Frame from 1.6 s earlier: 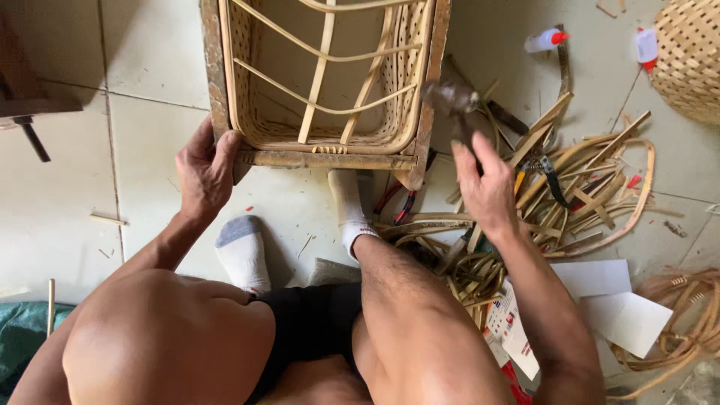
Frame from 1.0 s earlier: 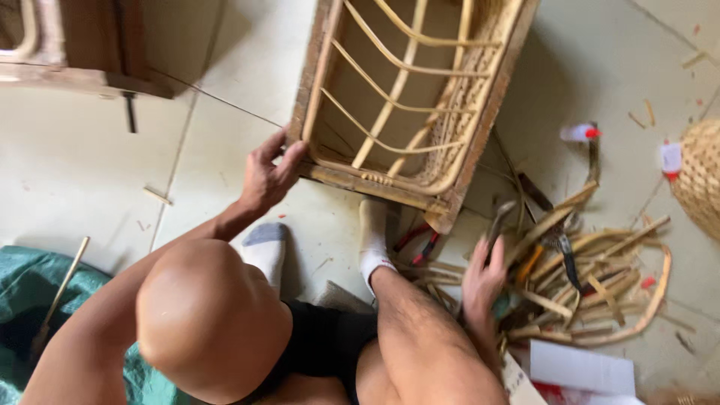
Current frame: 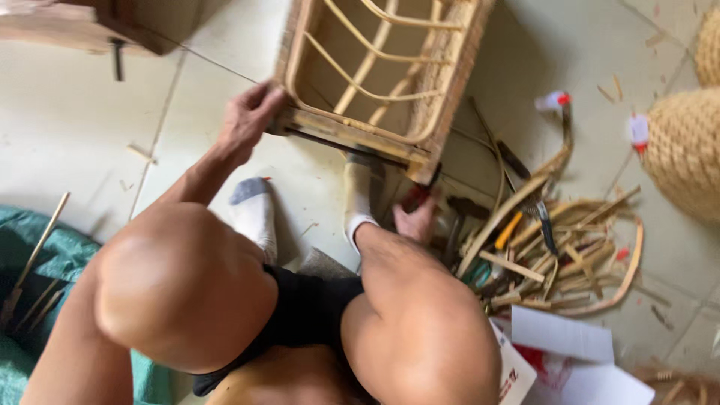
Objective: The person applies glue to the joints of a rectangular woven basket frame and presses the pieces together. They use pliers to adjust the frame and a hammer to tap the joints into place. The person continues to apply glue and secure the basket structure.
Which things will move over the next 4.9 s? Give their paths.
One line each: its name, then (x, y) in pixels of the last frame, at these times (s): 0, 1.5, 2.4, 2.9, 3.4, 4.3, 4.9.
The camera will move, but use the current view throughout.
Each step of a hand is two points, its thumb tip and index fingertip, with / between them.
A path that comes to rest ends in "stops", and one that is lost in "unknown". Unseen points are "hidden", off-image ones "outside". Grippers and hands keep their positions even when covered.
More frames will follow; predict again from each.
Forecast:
rectangular woven basket in wooden mold frame: (377, 62) (379, 4) (380, 33) (375, 24) (379, 37) (393, 7) (391, 15)
red and black pliers: (419, 195) outside outside outside outside outside outside
left hand: (280, 91)/(285, 88) outside outside outside outside (293, 44)/(294, 25) (302, 53)/(291, 31)
right hand: (396, 204)/(439, 192) outside outside outside outside outside (387, 17)/(378, 22)

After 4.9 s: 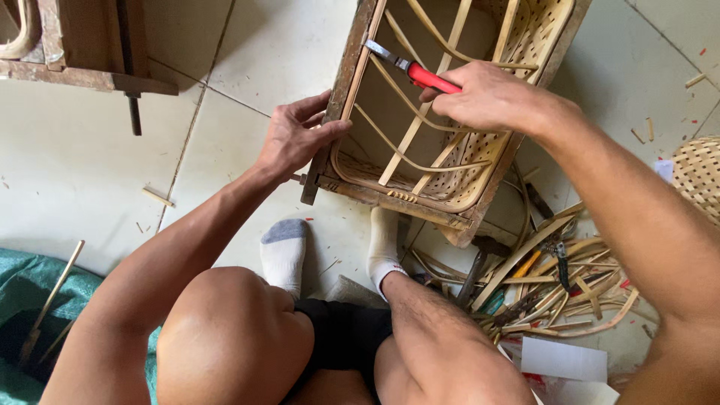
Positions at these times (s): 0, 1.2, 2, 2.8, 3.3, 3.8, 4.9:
rectangular woven basket in wooden mold frame: (441, 90) (423, 80) (427, 117) (428, 106) (432, 125) (426, 113) (433, 97)
hammer with dark handle: (476, 271) (476, 271) (476, 271) (472, 263) (504, 278) (430, 237) (371, 213)
red and black pliers: (416, 72) (501, 17) (581, 111) (462, 235) stops
left hand: (343, 125)/(327, 88) (323, 198)/(368, 184) (352, 202)/(365, 172) (321, 162)/(312, 129) (312, 150)/(319, 123) (299, 142)/(311, 124) (288, 137)/(312, 123)
right hand: (442, 105)/(426, 96) (491, 44)/(470, 35) (568, 130)/(548, 131) (461, 273)/(483, 272) (487, 287)/(479, 292) (430, 250)/(433, 236) (376, 230)/(376, 199)

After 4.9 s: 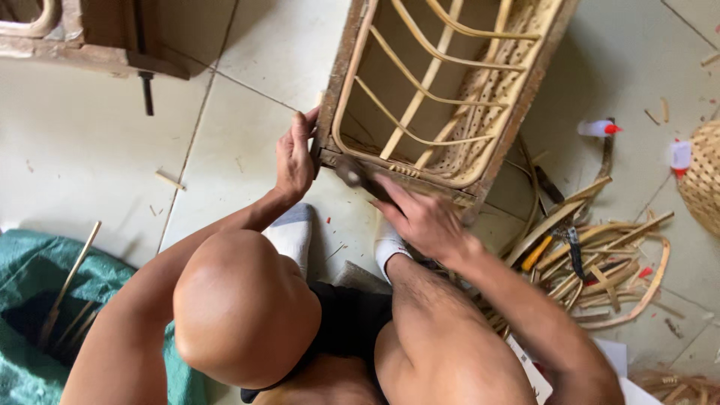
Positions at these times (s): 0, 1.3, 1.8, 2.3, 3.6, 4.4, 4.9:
rectangular woven basket in wooden mold frame: (436, 77) (437, 77) (440, 72) (433, 73) (420, 62) (415, 88) (396, 83)
hammer with dark handle: (377, 191) (595, 62) (585, 134) (488, 254) (550, 72) (542, 174) (498, 233)
left hand: (297, 117)/(321, 107) (357, 177)/(372, 145) (362, 178)/(368, 142) (349, 66)/(339, 40) (346, 54)/outside (347, 50)/(336, 2) (336, 50)/(337, 6)
right hand: (382, 207)/(382, 176) (575, 61)/(557, 70) (596, 14)/(572, 34) (478, 256)/(485, 250) outside (545, 95)/(548, 80) (480, 238)/(499, 234)

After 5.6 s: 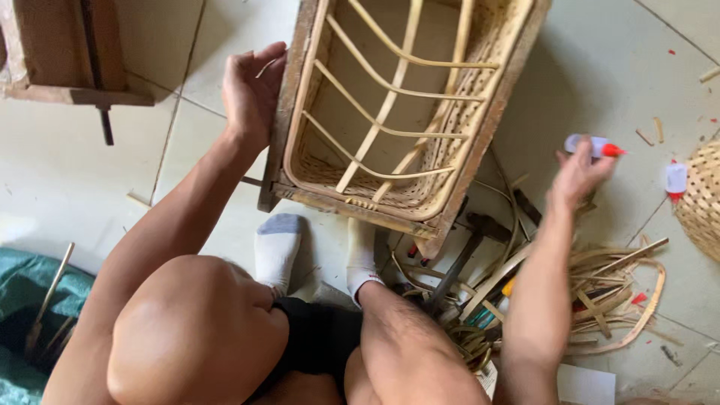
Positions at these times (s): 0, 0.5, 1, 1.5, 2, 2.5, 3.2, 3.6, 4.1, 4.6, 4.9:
rectangular woven basket in wooden mold frame: (399, 99) (395, 93) (394, 83) (394, 83) (393, 81) (395, 84) (392, 84) (389, 86) (390, 89) stops
small glue bottle with red nozzle: (592, 146) outside outside outside outside outside outside outside outside (576, 3) (505, 97)
left hand: (251, 53)/(287, 43) (321, 35)/outside (327, 49)/outside (329, 51)/outside (328, 50)/outside (326, 48)/outside (321, 46)/outside (320, 47)/outside (316, 45)/outside stops
right hand: (589, 136)/(597, 138) (473, 30)/outside outside outside outside outside outside outside (571, 2)/outside (574, 36)/outside (505, 100)/(498, 104)

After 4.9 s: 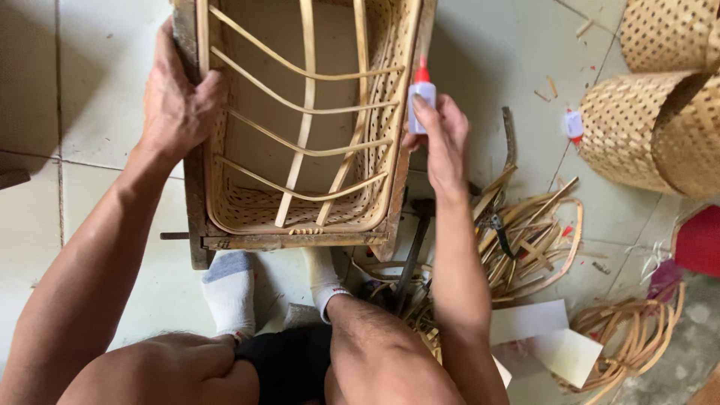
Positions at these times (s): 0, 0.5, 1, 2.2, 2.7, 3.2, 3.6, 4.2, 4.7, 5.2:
rectangular woven basket in wooden mold frame: (304, 107) (302, 112) (306, 111) (298, 121) (301, 128) (305, 137) (309, 145) (313, 160) (316, 161) (320, 159)
small glue bottle with red nozzle: (422, 101) (419, 89) (415, 136) (399, 183) (396, 218) (395, 226) (397, 232) (405, 239) (407, 236) (396, 237)
left hand: (208, 77)/(175, 19) (212, 70)/(181, 24) (209, 71)/(195, 43) (184, 88)/(186, 76) unknown
right hand: (422, 101)/(415, 102) (424, 87)/(419, 99) (416, 138)/(412, 145) (397, 185)/(397, 189) (394, 217)/(394, 223) (393, 228)/(395, 228) (394, 233)/(396, 236) (400, 250)/(416, 228) (408, 244)/(415, 224) (400, 247)/(403, 225)

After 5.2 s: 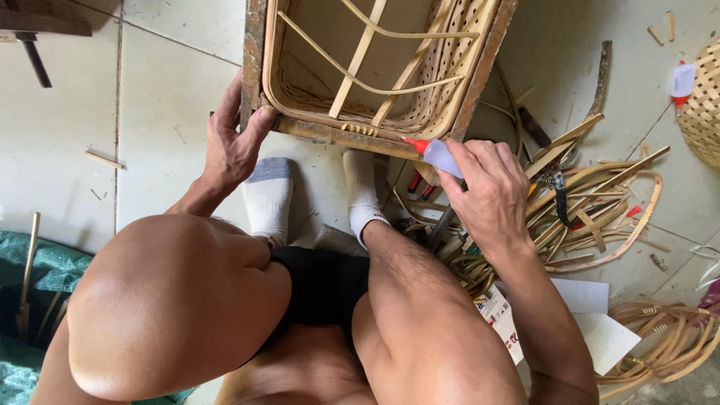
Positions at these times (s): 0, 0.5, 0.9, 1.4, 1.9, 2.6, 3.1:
rectangular woven basket in wooden mold frame: (374, 54) (379, 45) (389, 36) (384, 22) (377, 16) (380, 5) outside
small glue bottle with red nozzle: (440, 156) (423, 152) (394, 148) (361, 141) (337, 138) (324, 138) (291, 25)
left hand: (270, 109)/(252, 65) (270, 111)/(248, 64) (271, 114)/(246, 66) (267, 115)/(239, 66) (258, 112)/(238, 67) (244, 107)/(234, 69) (237, 103)/(232, 65)
right hand: (441, 170)/(451, 142) (422, 166)/(430, 138) (400, 160)/(402, 133) (369, 155)/(368, 126) (344, 154)/(345, 123) (326, 153)/(332, 127) outside

